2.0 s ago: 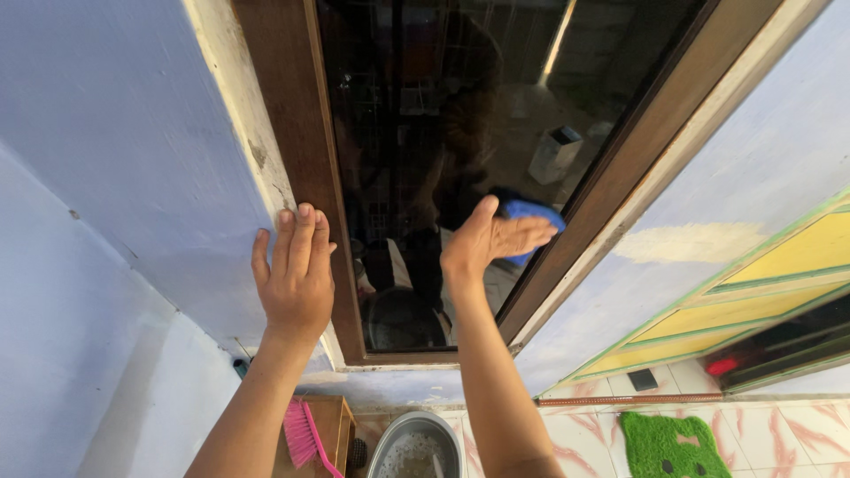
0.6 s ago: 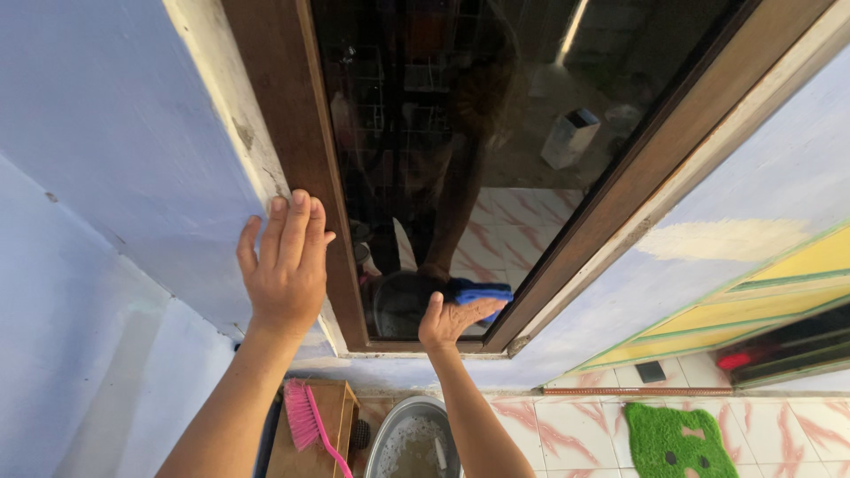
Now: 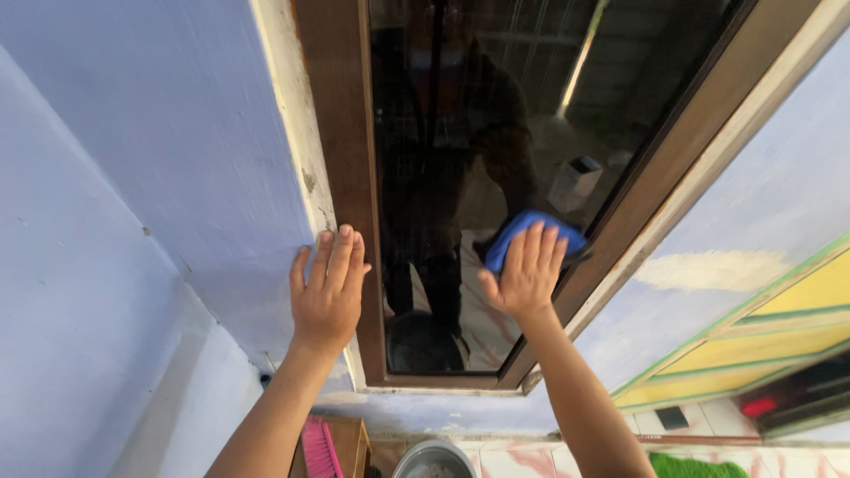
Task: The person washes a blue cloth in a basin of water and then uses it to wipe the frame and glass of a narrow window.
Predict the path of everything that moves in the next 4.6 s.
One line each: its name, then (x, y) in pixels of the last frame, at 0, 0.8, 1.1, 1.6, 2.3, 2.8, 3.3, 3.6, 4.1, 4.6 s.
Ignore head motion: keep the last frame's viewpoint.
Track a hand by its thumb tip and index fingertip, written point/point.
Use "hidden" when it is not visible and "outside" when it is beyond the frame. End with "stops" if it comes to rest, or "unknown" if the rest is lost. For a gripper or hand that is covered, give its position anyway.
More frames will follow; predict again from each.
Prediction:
blue cloth: (534, 239) (557, 169) (431, 296) (595, 143) (610, 122) (483, 182) (674, 67) (677, 59) (664, 77) outside
left hand: (367, 261)/(357, 235) (370, 266)/(358, 242) (369, 269)/(357, 242) (366, 250)/(348, 225) (367, 169)/(346, 149) (383, 94)/(361, 36) (383, 85)/(364, 39) (386, 90)/(364, 40) (388, 91)/(366, 42) (356, 90)/(333, 24)
right hand: (477, 272)/(514, 230) (481, 213)/(546, 154) (423, 337)/(411, 302) (507, 173)/(607, 119) (518, 165)/(609, 92) (441, 238)/(472, 156) (575, 49)/(716, 31) (565, 112)/(697, 45) (546, 141)/(673, 54) (538, 51)/outside

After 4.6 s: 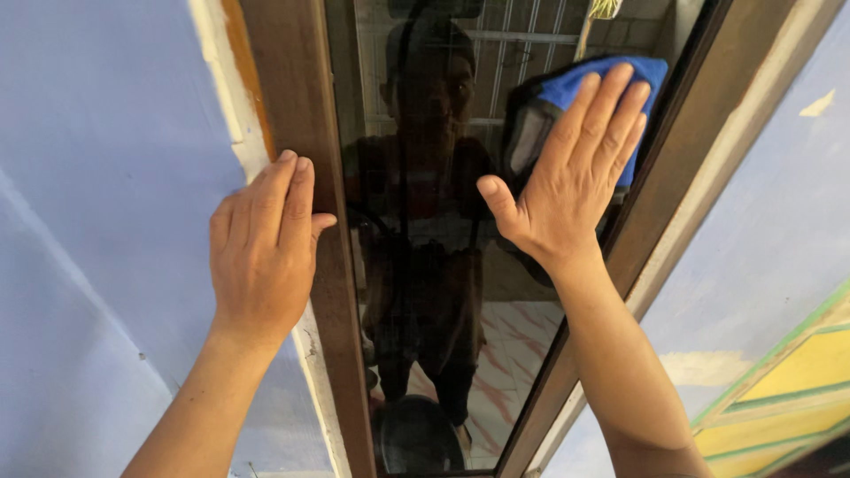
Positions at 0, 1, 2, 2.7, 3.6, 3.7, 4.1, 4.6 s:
blue cloth: (591, 113) (398, 265) (604, 78) (383, 47) (371, 43) outside outside (574, 110)
left hand: (329, 210)/(306, 165) (324, 205)/(296, 161) (307, 138)/(274, 86) (317, 142)/(290, 96) (310, 69)/(287, 14) (305, 53)/(282, 6) (296, 35)/(274, 17) (299, 33)/(268, 5)
right hand: (480, 176)/(594, 80) (412, 341)/(365, 269) (519, 130)/(625, 49) (356, 198)/(340, 48) (356, 163)/(343, 35) (340, 123)/outside (493, 60)/outside (482, 164)/(598, 93)

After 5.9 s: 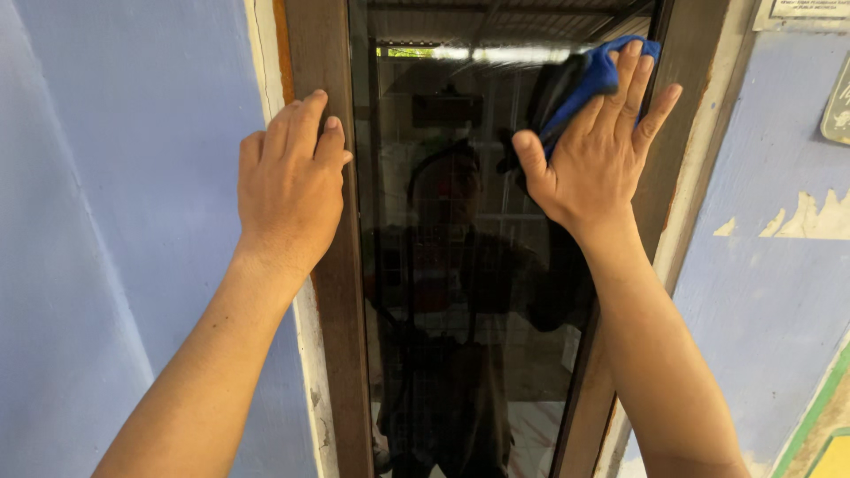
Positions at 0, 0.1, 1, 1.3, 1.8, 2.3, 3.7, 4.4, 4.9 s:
blue cloth: (600, 85) (597, 82) (472, 34) (601, 31) (371, 15) outside (499, 55) (474, 299) (541, 146)
left hand: (346, 153)/(332, 125) (346, 151)/(333, 129) (339, 143)/(334, 128) (347, 92)/(327, 68) (315, 23)/(313, 15) (332, 64)/(324, 31) (343, 172)/(325, 129) (360, 205)/(339, 160) (356, 209)/(335, 168)
right hand: (516, 133)/(603, 76) (514, 137)/(599, 95) (415, 104)/outside (515, 93)/(621, 15) (337, 125)/outside (456, 32)/outside (467, 75)/outside (484, 337)/(458, 285) (513, 207)/(546, 121)

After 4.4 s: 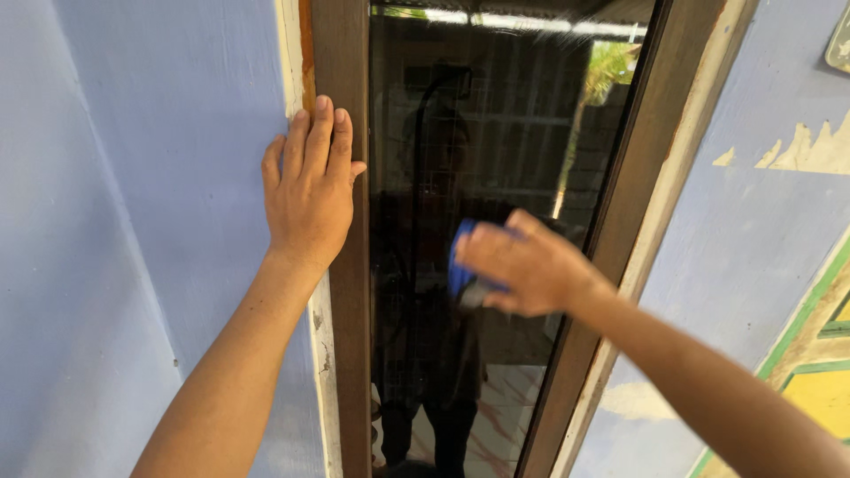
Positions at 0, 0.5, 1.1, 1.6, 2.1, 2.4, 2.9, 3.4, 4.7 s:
blue cloth: (471, 262) (546, 105) (497, 367) (506, 83) (438, 367) (536, 155) (474, 52) (392, 287) outside
left hand: (361, 163)/(341, 114) (357, 167)/(337, 122) (352, 167)/(331, 122) (352, 171)/(330, 126) (350, 174)/(330, 128) (356, 173)/(337, 126) (360, 180)/(340, 133) (362, 194)/(345, 149) outside
right hand: (480, 298)/(456, 249) (516, 168)/(552, 80) (477, 413)/(486, 357) (464, 150)/(513, 45) (448, 415)/(411, 368) (493, 191)/(556, 123) (445, 78)/outside (386, 325)/(379, 271) outside

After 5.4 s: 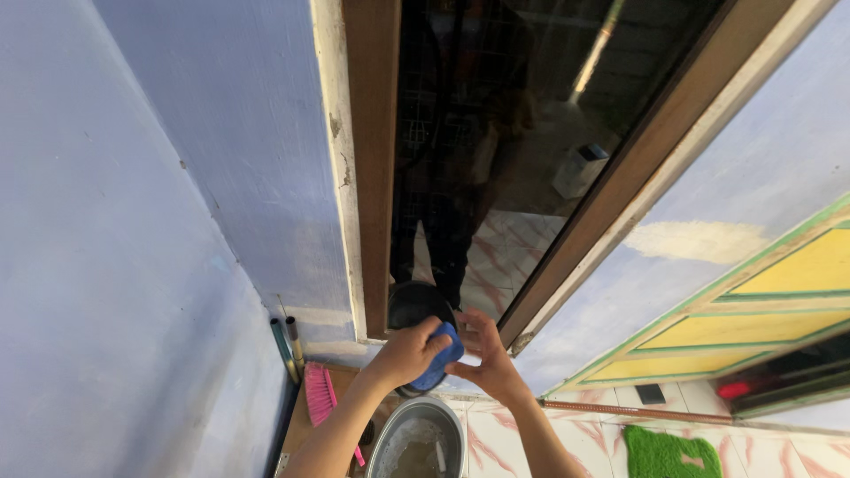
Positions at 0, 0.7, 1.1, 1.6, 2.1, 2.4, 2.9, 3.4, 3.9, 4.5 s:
blue cloth: (436, 355) (439, 250) (429, 266) (424, 295) (424, 310) (424, 318) (442, 264) (453, 252) (443, 316) (452, 303)
left hand: (450, 336)/(439, 332) (415, 257)/(420, 246) (410, 274)/(416, 262) (402, 304)/(411, 290) (405, 324)/(412, 318) (404, 332)/(400, 333) (421, 272)/(423, 264) (425, 264)/(435, 249) (419, 329)/(417, 327) (429, 309)/(431, 303)
right hand: (452, 360)/(462, 318) (454, 256)/(452, 241) (437, 274)/(439, 256) (442, 303)/(433, 287) (437, 322)/(431, 312) (436, 330)/(431, 320) (463, 277)/(455, 263) (480, 264)/(466, 249) (463, 324)/(452, 316) (477, 313)/(464, 301)

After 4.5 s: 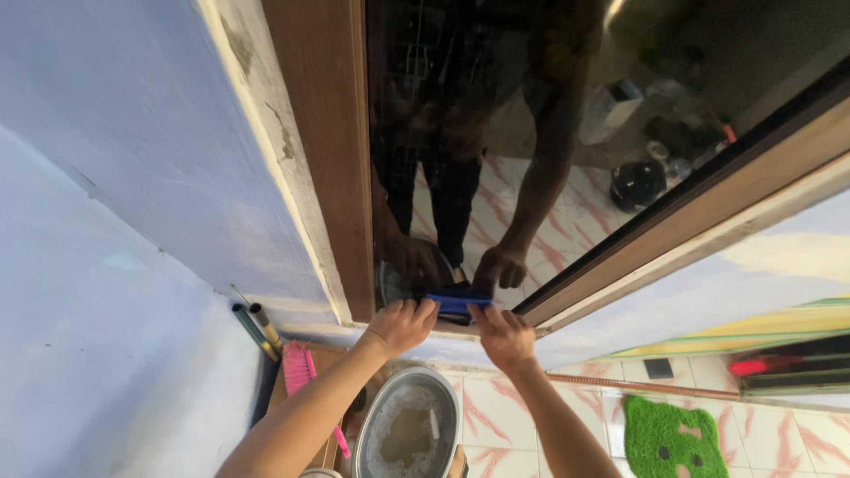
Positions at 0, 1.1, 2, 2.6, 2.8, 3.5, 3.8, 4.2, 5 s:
blue cloth: (456, 305) (477, 314) (495, 309) (697, 178) outside (562, 322) (546, 343) (539, 377) outside
left hand: (426, 314)/(429, 306) (447, 329)/(453, 316) (464, 318)/(462, 317) (629, 171)/(671, 141) outside (516, 354)/(534, 337) (512, 385)/(506, 343) (538, 365)/(524, 342) (413, 445)/(409, 426)
right hand: (487, 319)/(472, 304) (500, 323)/(500, 324) (518, 326)/(517, 311) (757, 195)/(749, 166) outside (605, 333)/(605, 316) (582, 345)/(625, 313) (552, 362)/(582, 324) (529, 370)/(521, 373)

